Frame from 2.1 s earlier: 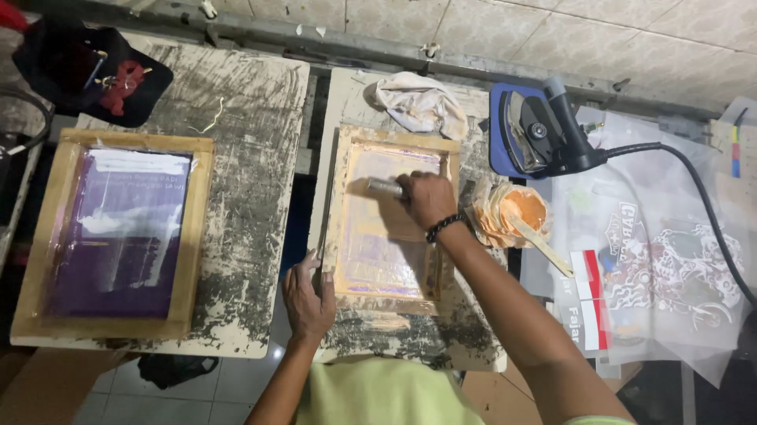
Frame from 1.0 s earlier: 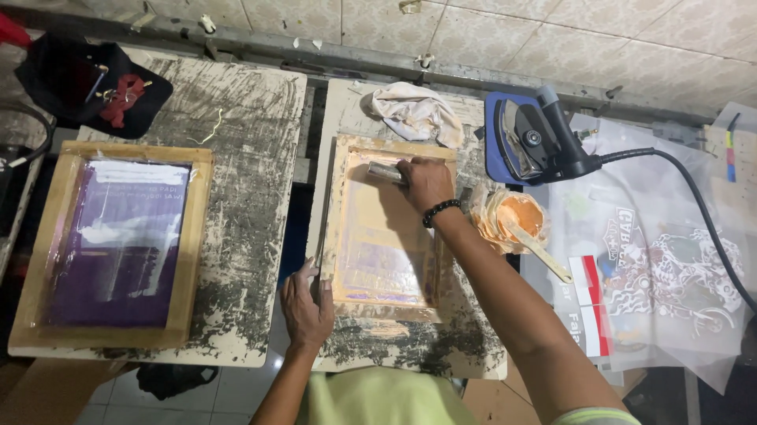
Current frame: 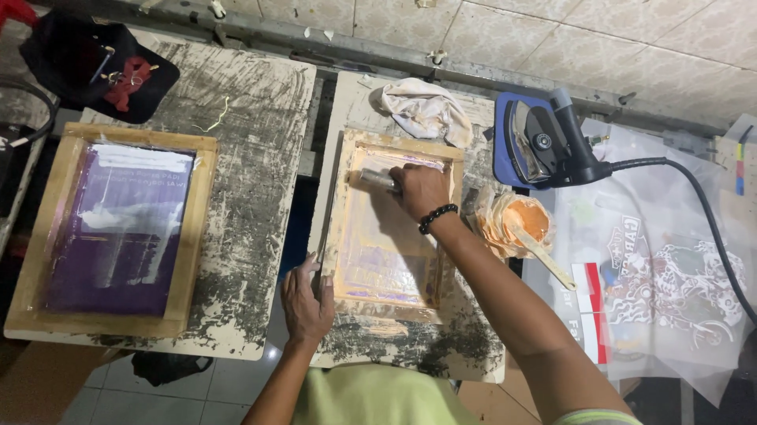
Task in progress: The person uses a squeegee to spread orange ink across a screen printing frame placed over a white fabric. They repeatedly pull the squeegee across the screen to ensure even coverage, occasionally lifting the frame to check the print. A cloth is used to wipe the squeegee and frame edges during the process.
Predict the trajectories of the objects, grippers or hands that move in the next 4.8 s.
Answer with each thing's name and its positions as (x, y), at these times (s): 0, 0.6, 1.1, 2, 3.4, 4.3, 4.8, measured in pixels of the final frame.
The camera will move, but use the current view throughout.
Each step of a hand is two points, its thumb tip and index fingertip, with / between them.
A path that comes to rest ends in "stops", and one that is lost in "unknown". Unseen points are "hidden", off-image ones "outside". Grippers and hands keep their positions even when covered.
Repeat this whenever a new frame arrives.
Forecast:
squeegee with dark metal handle: (388, 182) (398, 203) (400, 184) (396, 200) (399, 194) (395, 230) (390, 198)
right hand: (398, 193)/(401, 189) (408, 214)/(403, 202) (408, 197)/(408, 184) (407, 210)/(401, 197) (408, 200)/(403, 191) (403, 245)/(407, 235) (399, 211)/(392, 196)

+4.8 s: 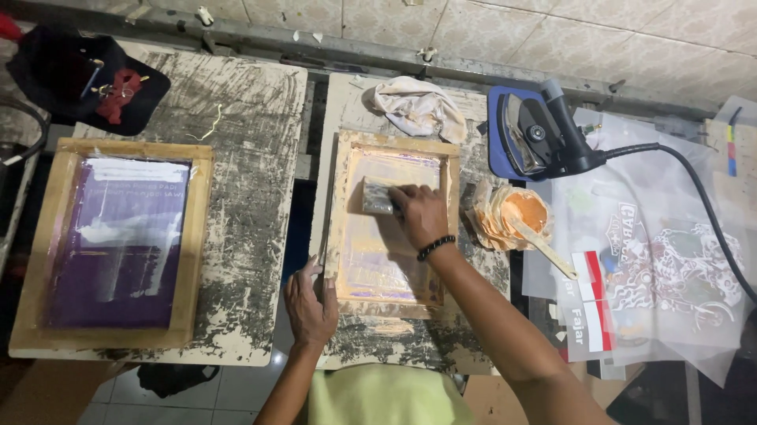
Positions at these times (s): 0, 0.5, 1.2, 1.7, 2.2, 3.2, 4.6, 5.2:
squeegee with dark metal handle: (388, 197) (391, 158) (382, 259) (407, 199) (394, 215) (398, 252) (467, 248) (467, 248)
left hand: (329, 280)/(321, 262) (327, 280)/(321, 265) (329, 281)/(323, 265) (328, 283)/(321, 266) (325, 281)/(319, 262) (328, 284)/(321, 264) (330, 299)/(315, 275) (324, 291)/(308, 259)
right hand: (397, 210)/(390, 196) (402, 172)/(402, 161) (397, 258)/(393, 255) (419, 211)/(414, 193) (408, 218)/(402, 212) (409, 263)/(408, 249) (451, 292)/(451, 287) (476, 276)/(475, 285)

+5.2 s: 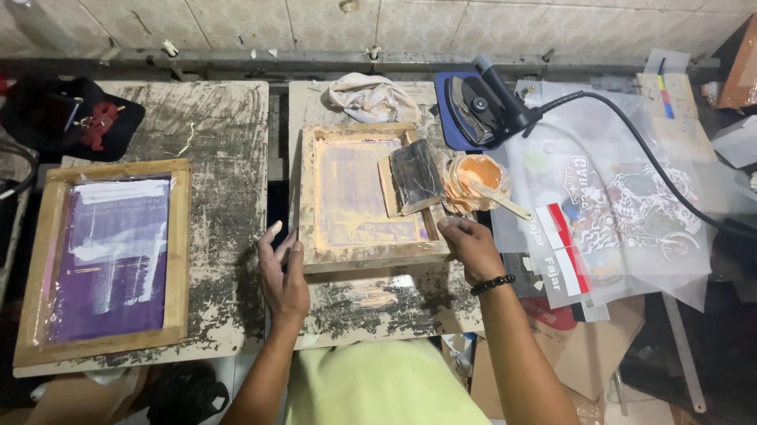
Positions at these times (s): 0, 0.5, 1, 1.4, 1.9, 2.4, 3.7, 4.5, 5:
left hand: (296, 244)/(280, 223) (278, 270)/(270, 255) (377, 272)/(334, 277) (383, 271)/(349, 278) (395, 275)/(357, 269) (361, 279)/(344, 260) (393, 285)/(386, 267) (392, 288)/(380, 258) (342, 320)/(343, 291)
right hand: (440, 225)/(440, 233) (446, 215)/(444, 214) (443, 212)/(441, 210) (443, 209)/(440, 207) (438, 209)/(438, 209) (442, 206)/(442, 208) (442, 210)/(441, 212) (443, 213)/(443, 212) (444, 222)/(438, 221)

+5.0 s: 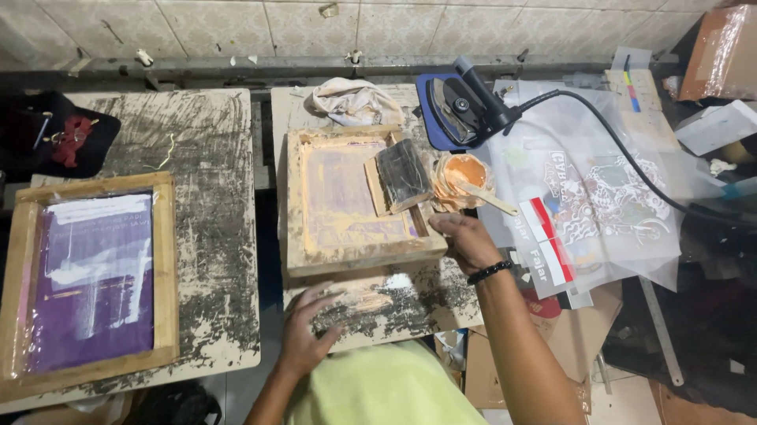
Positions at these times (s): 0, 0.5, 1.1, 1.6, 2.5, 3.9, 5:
squeegee with dark metal handle: (400, 177) (400, 177) (400, 177) (400, 177) (400, 177) (396, 173) (387, 192)
left hand: (341, 324)/(341, 295) (331, 248)/(320, 215) (345, 198)/(348, 164) (341, 199)/(346, 180) (349, 223)/(343, 177) (339, 263)/(356, 214) (334, 257)/(373, 205)
right hand: (437, 222)/(430, 222) (418, 250)/(420, 245) (436, 223)/(426, 216) (433, 212)/(425, 200) (440, 205)/(433, 191) (407, 179)/(416, 184) (409, 187)/(407, 188)

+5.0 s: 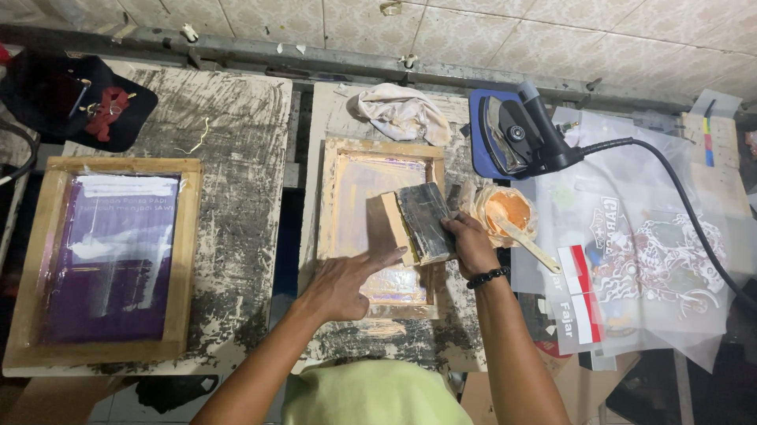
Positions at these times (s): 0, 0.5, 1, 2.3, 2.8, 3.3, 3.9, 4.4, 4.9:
squeegee with dark metal handle: (419, 224) (427, 225) (442, 226) (448, 231) (431, 230) (427, 231) (434, 235) (445, 239) (456, 243)
left hand: (354, 299)/(404, 248) (349, 266)/(397, 221) (364, 236)/(395, 180) (369, 235)/(377, 226) (376, 278)/(416, 231) (380, 288)/(422, 236) (371, 262)/(404, 200) (368, 240)/(372, 185) (372, 236)/(373, 189)
right hand: (442, 220)/(439, 219) (452, 224)/(449, 226) (472, 228)/(468, 228) (482, 229)/(476, 225) (449, 235)/(443, 241) (446, 237)/(439, 245) (449, 235)/(443, 245) (464, 242)/(458, 248) (477, 245)/(472, 251)

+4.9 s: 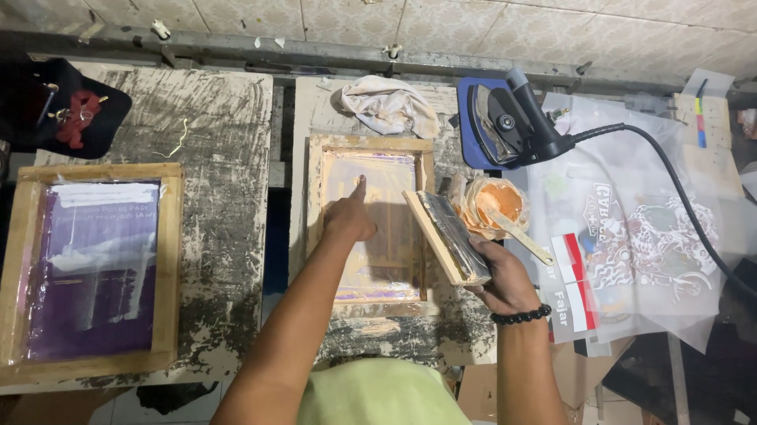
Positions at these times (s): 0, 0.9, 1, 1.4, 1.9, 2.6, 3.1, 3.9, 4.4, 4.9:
squeegee with dark metal handle: (447, 238) (439, 229) (435, 233) (435, 230) (433, 258) (428, 258) (424, 260) (460, 258) (473, 270) (455, 259)
left hand: (363, 233)/(361, 184) (373, 268)/(391, 224) (378, 270)/(400, 227) (354, 245)/(357, 212) (351, 298)/(380, 268) (350, 306)/(383, 279) (340, 279)/(380, 251) (359, 261)/(360, 201) (363, 253)/(363, 210) (351, 301)/(380, 268)
right hand: (468, 240)/(464, 246) (443, 248)/(414, 249) (438, 253)/(405, 255) (447, 243)/(456, 217) (433, 258)/(459, 256) (467, 264)/(442, 250) (450, 262)/(451, 256) (464, 249)/(491, 253) (473, 267)/(503, 262) (464, 253)/(488, 254)

